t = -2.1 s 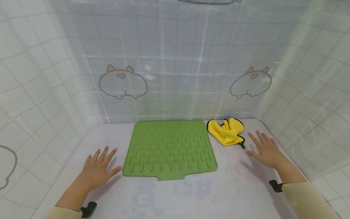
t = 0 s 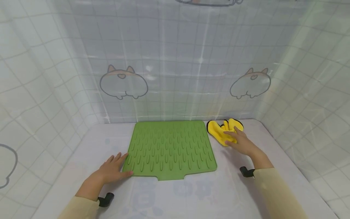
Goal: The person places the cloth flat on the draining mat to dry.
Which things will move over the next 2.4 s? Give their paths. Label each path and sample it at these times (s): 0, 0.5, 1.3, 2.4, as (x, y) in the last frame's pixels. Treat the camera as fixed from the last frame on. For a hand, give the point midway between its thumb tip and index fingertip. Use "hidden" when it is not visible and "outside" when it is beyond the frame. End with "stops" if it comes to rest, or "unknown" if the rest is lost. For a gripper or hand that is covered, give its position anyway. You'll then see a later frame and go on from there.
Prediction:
right hand: (221, 139) (224, 136) (228, 133) (228, 123)

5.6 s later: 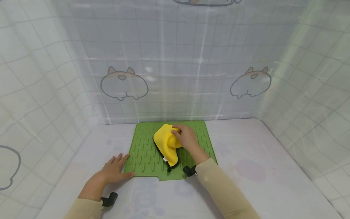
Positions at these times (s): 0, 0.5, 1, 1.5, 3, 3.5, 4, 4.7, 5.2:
right hand: (167, 130) (167, 133) (171, 130) (183, 128) (185, 137) (184, 138) (185, 139) (186, 135) (188, 146)

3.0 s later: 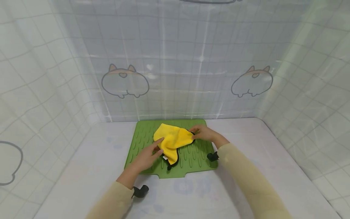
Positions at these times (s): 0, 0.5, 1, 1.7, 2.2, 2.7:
left hand: (158, 145) (158, 145) (154, 144) (144, 138) (146, 147) (137, 145)
right hand: (185, 135) (185, 137) (186, 138) (186, 133) (188, 145) (187, 139)

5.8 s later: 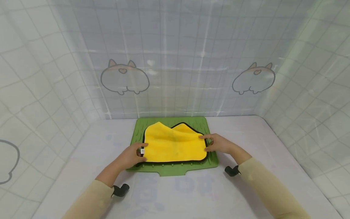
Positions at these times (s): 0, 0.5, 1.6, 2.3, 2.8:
left hand: (142, 153) (141, 158) (141, 148) (143, 137) (143, 130)
right hand: (196, 145) (196, 150) (195, 141) (189, 134) (184, 131)

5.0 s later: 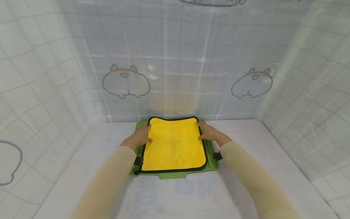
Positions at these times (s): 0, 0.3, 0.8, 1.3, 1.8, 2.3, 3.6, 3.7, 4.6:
left hand: (147, 133) (147, 134) (147, 136) (146, 137) (147, 133) (147, 136) (157, 129) (157, 130) (154, 134)

